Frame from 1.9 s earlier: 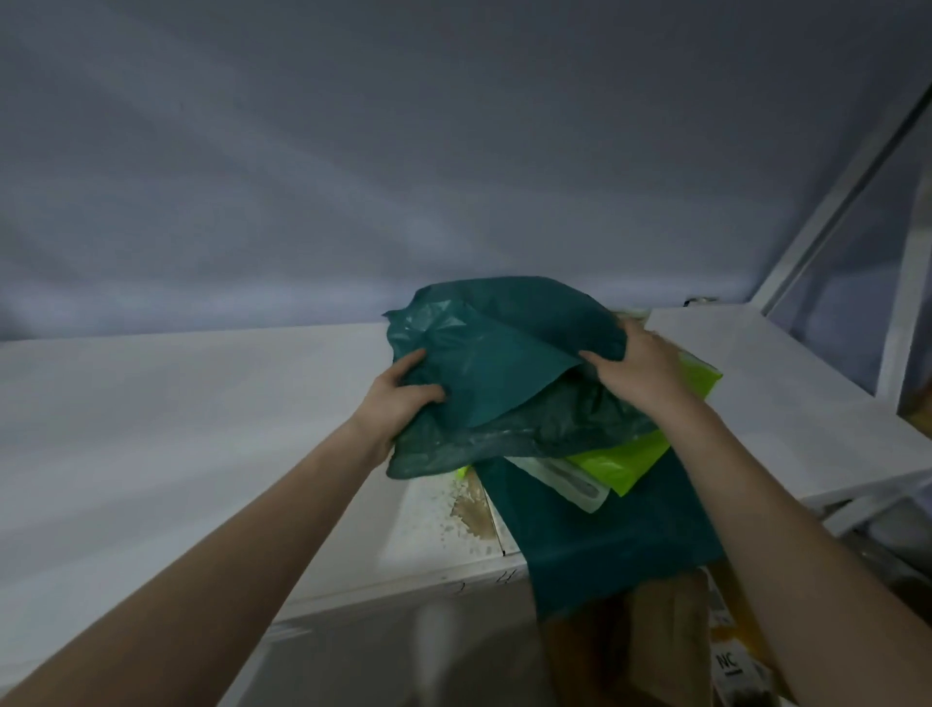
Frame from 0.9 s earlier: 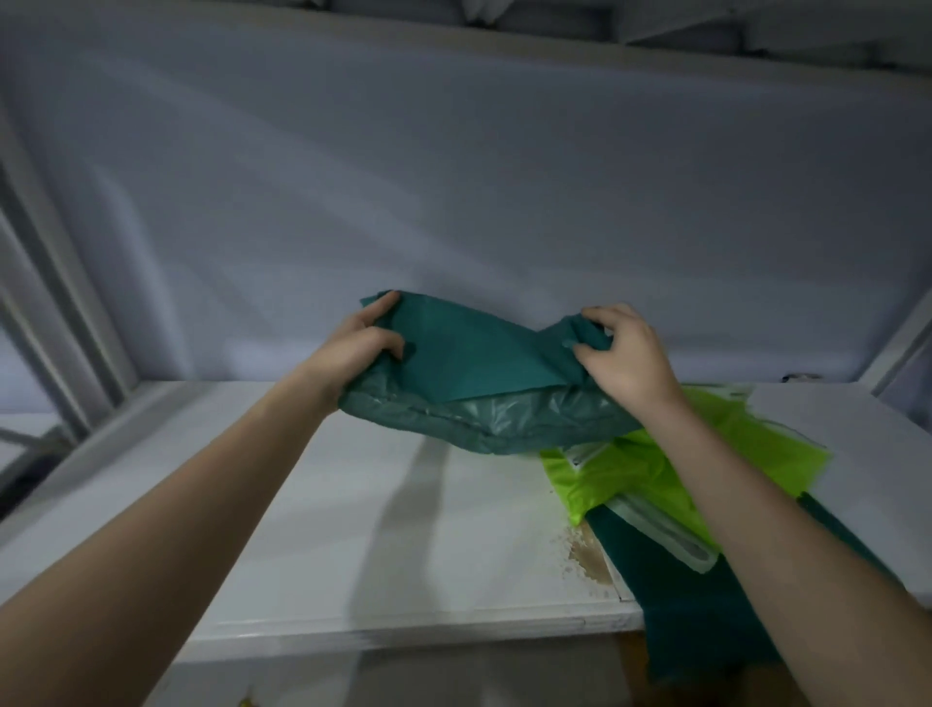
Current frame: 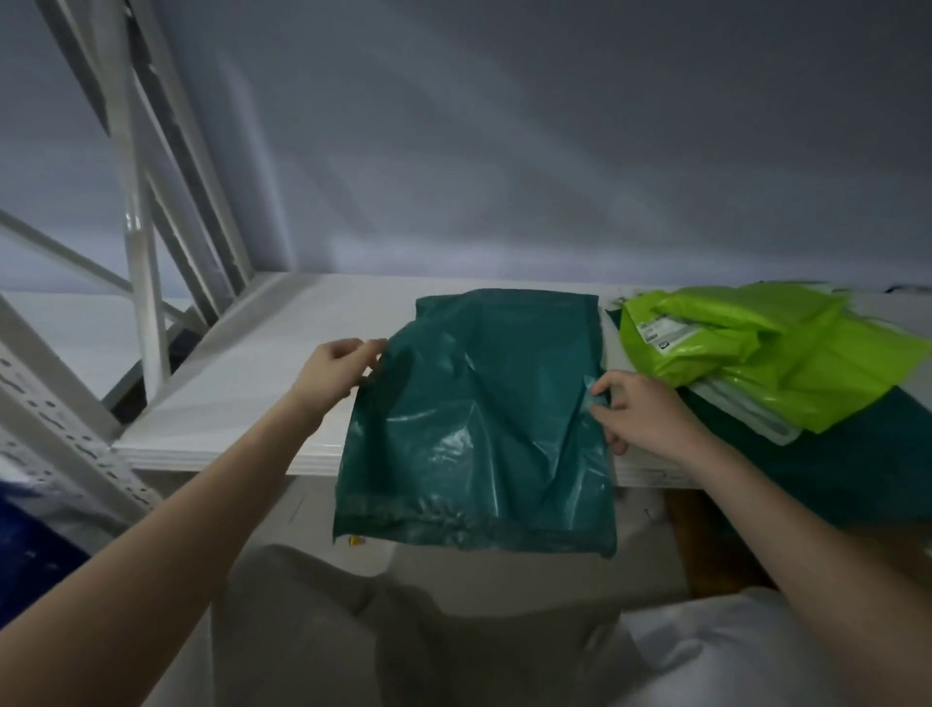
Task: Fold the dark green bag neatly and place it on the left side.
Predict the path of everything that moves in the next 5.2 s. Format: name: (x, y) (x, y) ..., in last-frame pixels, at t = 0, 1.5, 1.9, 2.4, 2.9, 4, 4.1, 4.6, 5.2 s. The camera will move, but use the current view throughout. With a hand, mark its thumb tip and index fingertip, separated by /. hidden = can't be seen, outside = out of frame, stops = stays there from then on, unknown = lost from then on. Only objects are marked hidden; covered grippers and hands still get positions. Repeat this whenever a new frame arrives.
dark green plastic mailer bag: (484, 415) (431, 369) (462, 352) (500, 371) (493, 371) (489, 369) (490, 369) (493, 359) (495, 351)
left hand: (385, 339)/(384, 368) (497, 316)/(478, 322) (532, 339)/(507, 318) (467, 300)/(453, 293) (413, 332)/(411, 352) (380, 315)/(387, 312) (380, 316)/(382, 313) (396, 349)/(391, 371) (391, 342)/(383, 350)
right hand: (589, 404)/(586, 396) (523, 318)/(542, 313) (531, 335)/(545, 363) (570, 326)/(579, 314) (584, 328)/(587, 327) (589, 327)/(596, 311) (589, 325)/(597, 312) (598, 354)/(602, 361) (613, 360)/(598, 338)

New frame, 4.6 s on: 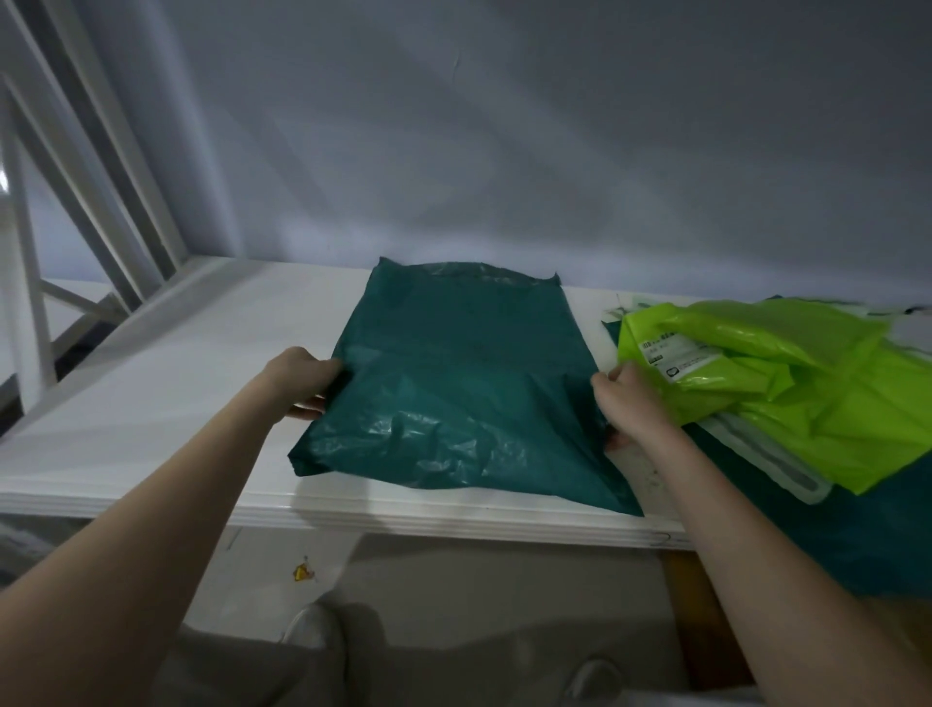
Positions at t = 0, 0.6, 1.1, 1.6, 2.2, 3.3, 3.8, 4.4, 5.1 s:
dark green plastic mailer bag: (466, 382) (469, 371) (467, 377) (468, 379) (469, 387) (469, 434) (469, 431) (471, 430) (473, 424)
left hand: (346, 365)/(339, 390) (341, 355)/(331, 363) (408, 336)/(412, 340) (418, 356)/(418, 365) (369, 323)/(361, 315) (448, 322)/(440, 287) (452, 341)/(433, 303) (425, 318)/(393, 286) (380, 361)/(355, 339)
right hand: (595, 381)/(600, 390) (613, 390)/(595, 362) (555, 354)/(547, 357) (542, 361)/(557, 401) (565, 345)/(567, 333) (480, 317)/(488, 280) (483, 340)/(503, 308) (502, 330)/(536, 301) (552, 393)/(584, 372)

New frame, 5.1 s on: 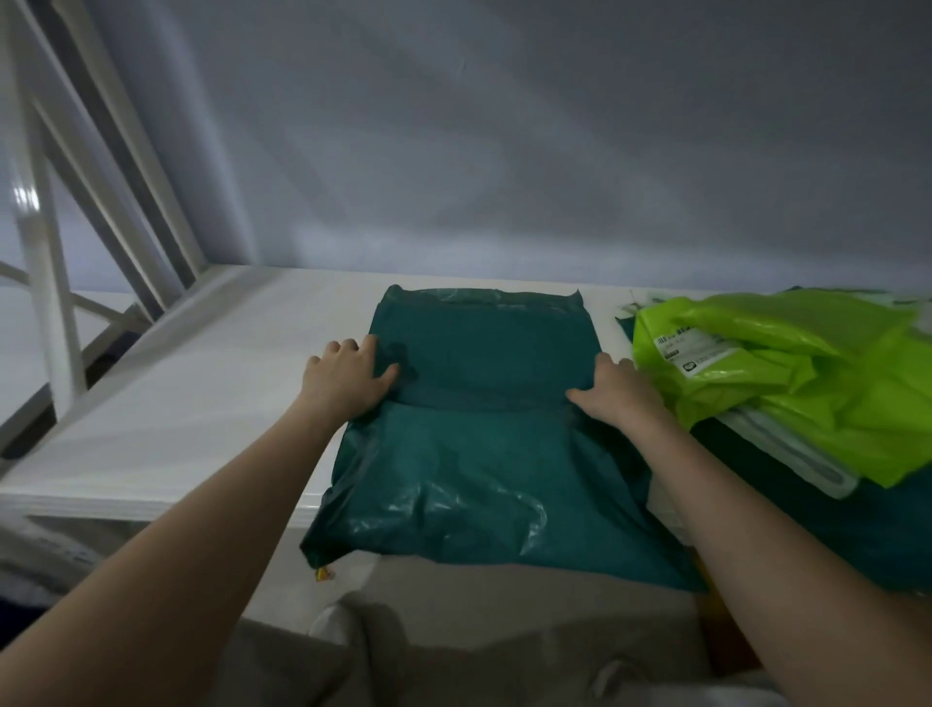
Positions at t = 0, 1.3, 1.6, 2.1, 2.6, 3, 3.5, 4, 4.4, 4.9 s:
dark green plastic mailer bag: (488, 423) (485, 403) (485, 376) (485, 378) (488, 358) (489, 346) (488, 391) (491, 405) stops
left hand: (395, 362)/(370, 341) (353, 312)/(357, 313) (353, 276)/(362, 293) (367, 310)/(370, 305) (352, 299)/(363, 299) (363, 310)/(367, 310) (361, 343)/(374, 313) (359, 361)/(369, 343) (363, 344)/(364, 318) (367, 361)/(361, 329)
right hand: (566, 390)/(598, 369) (616, 339)/(611, 335) (610, 311)/(607, 313) (595, 314)/(593, 331) (615, 323)/(603, 316) (630, 313)/(598, 323) (645, 311)/(602, 332) (603, 374)/(608, 387) (611, 373)/(657, 317) (607, 376)/(629, 329)

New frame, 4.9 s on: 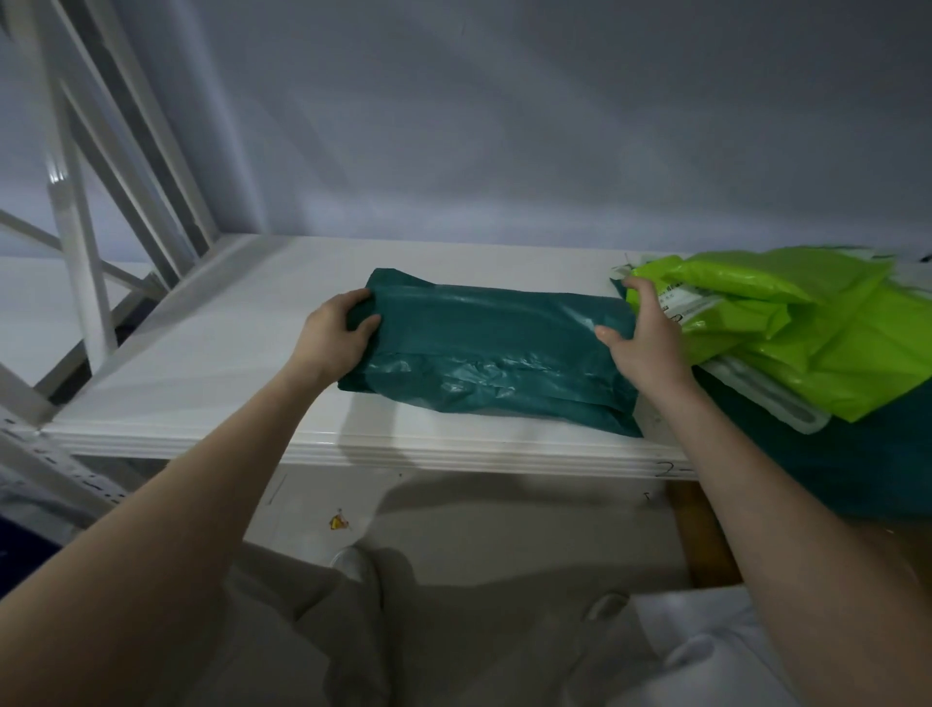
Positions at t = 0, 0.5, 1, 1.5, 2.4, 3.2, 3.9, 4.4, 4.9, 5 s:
dark green plastic mailer bag: (492, 350) (490, 348) (488, 342) (483, 331) (487, 346) (479, 339) (489, 328) (500, 308) stops
left hand: (375, 313)/(369, 285) (374, 305)/(358, 277) (433, 396)/(441, 347) (438, 386)/(450, 342) (394, 247)/(377, 252) (393, 246)/(376, 254) (368, 357)/(384, 343) (395, 413)/(410, 347) (373, 372)/(412, 338) (376, 369)/(423, 327)
right hand: (597, 325)/(618, 281) (593, 337)/(613, 308) (481, 415)/(472, 365) (491, 393)/(475, 362) (546, 264)/(538, 270) (547, 261)/(545, 271) (410, 388)/(408, 365) (436, 389)/(422, 328) (473, 386)/(450, 336) (479, 376)/(456, 337)

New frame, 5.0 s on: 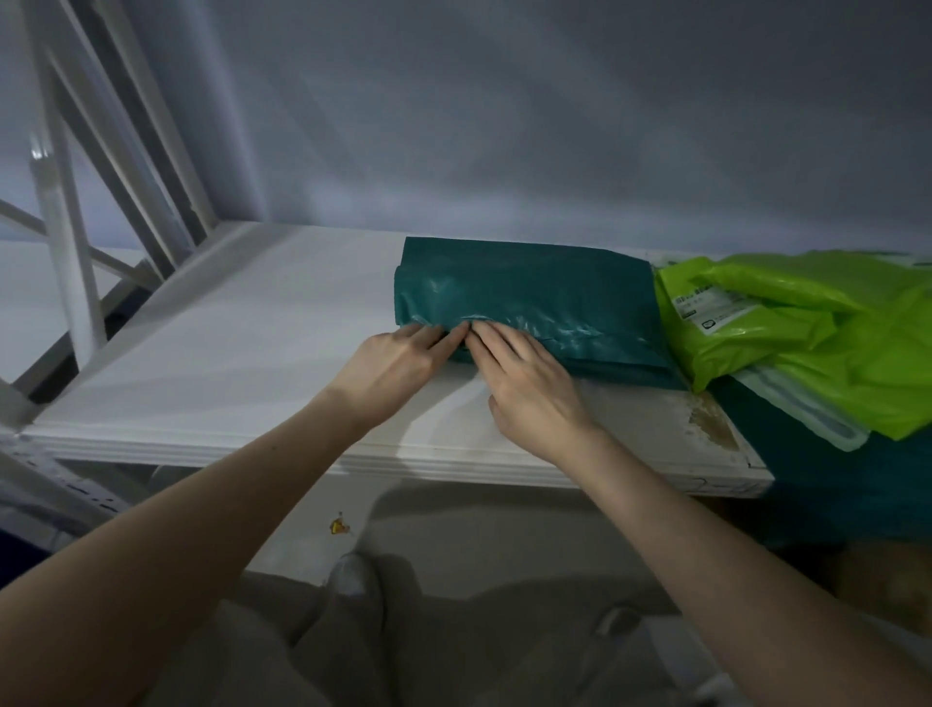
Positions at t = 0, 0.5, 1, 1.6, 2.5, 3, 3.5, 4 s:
dark green plastic mailer bag: (532, 306) (530, 305) (531, 296) (536, 291) (533, 291) (529, 290) (551, 293) (530, 298)
left hand: (389, 372)/(442, 328) (430, 363)/(452, 325) (482, 386)/(485, 334) (517, 366)/(495, 326) (594, 374)/(572, 337) (594, 385)/(566, 353) (564, 348)/(538, 330) (524, 293)/(507, 272)
right hand: (503, 382)/(477, 339) (544, 400)/(516, 340) (563, 394)/(546, 335) (586, 385)/(572, 331) (626, 390)/(617, 338) (640, 394)/(634, 365) (639, 318)/(651, 277) (568, 274)/(590, 254)

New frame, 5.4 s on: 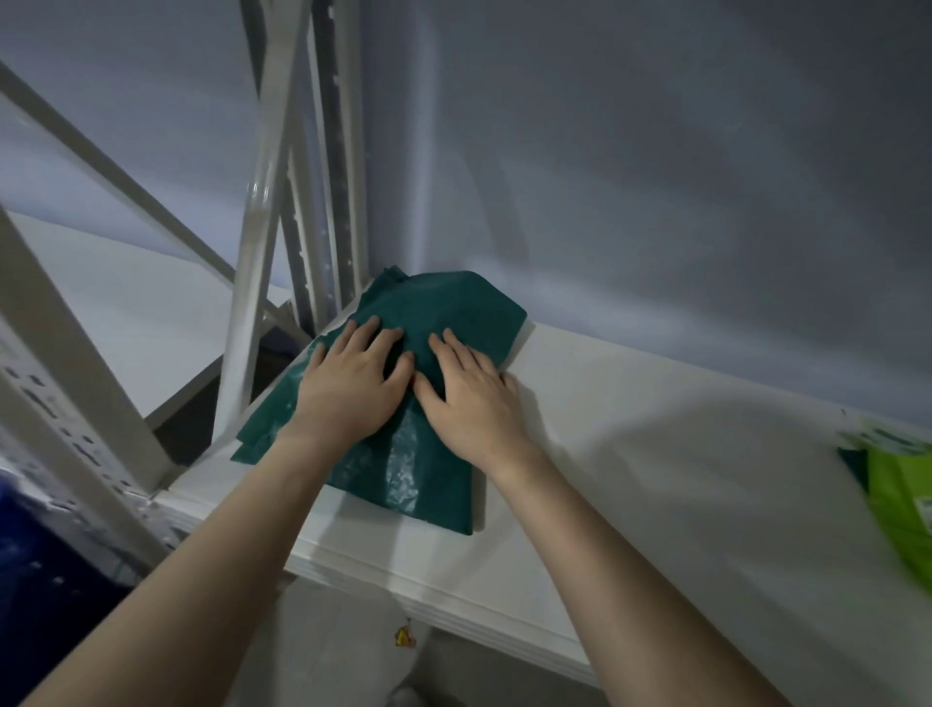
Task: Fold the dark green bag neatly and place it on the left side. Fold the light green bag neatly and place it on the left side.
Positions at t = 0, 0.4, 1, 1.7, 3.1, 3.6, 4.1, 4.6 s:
dark green plastic mailer bag: (400, 394) (397, 390) (464, 406) stops
plain light green mailer bag: outside outside outside outside (866, 462) (848, 505) (695, 508) (693, 513)
left hand: (410, 351)/(401, 319) (427, 345)/(413, 297) (800, 378)/(772, 300) outside (898, 443)/(841, 444) (869, 493)/(863, 448) (666, 471)/(623, 416) (721, 546)/(698, 497)
right hand: (417, 369)/(433, 327) (443, 363)/(463, 312) (840, 388)/(852, 330) outside outside outside (767, 530)/(796, 523) (716, 538)/(704, 496)

